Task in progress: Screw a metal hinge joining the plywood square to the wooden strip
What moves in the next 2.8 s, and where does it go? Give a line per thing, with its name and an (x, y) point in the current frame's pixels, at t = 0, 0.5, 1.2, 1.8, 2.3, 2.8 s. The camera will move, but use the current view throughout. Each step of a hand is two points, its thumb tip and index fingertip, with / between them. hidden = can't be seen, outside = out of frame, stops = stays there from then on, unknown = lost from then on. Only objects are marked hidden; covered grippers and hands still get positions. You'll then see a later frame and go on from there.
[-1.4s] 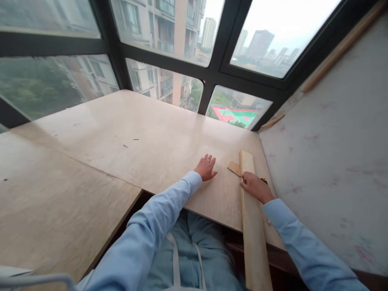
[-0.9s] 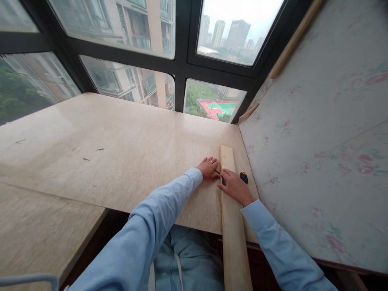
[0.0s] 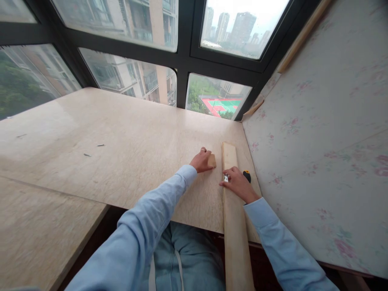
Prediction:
small plywood square: (211, 161) (213, 180) (213, 180) (215, 179) stops
left hand: (213, 169)/(212, 156) (216, 184)/(212, 173) (212, 180)/(208, 169) (219, 176)/(216, 170) stops

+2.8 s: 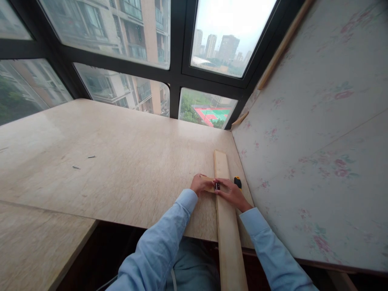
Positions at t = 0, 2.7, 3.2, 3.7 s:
right hand: (215, 191)/(214, 179) (78, 189)/(84, 173) (68, 188)/(77, 171) (84, 174)/(94, 162)

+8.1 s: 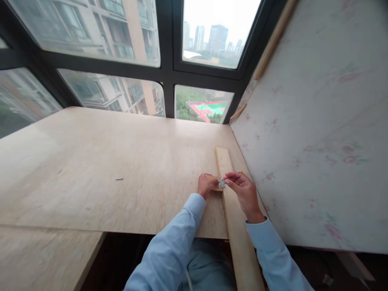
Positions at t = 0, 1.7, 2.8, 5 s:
right hand: (225, 180)/(227, 175) (224, 177)/(223, 175) (221, 177)/(218, 177) (233, 175)/(235, 175)

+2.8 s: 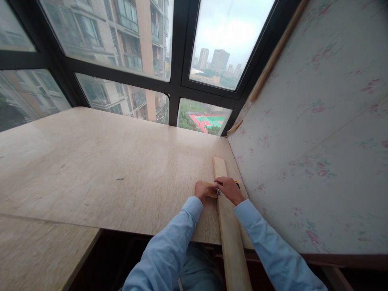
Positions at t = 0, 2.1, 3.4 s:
right hand: (217, 184)/(214, 184) (228, 183)/(229, 184) (236, 177)/(236, 173)

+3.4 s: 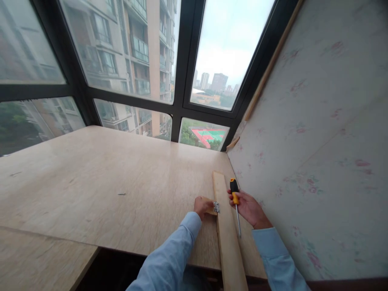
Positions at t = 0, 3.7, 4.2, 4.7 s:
yellow and black screwdriver: (235, 194) (231, 188) stops
right hand: (234, 193)/(235, 189) (228, 186)/(232, 182) (222, 185)/(234, 184) (227, 185)/(235, 179)

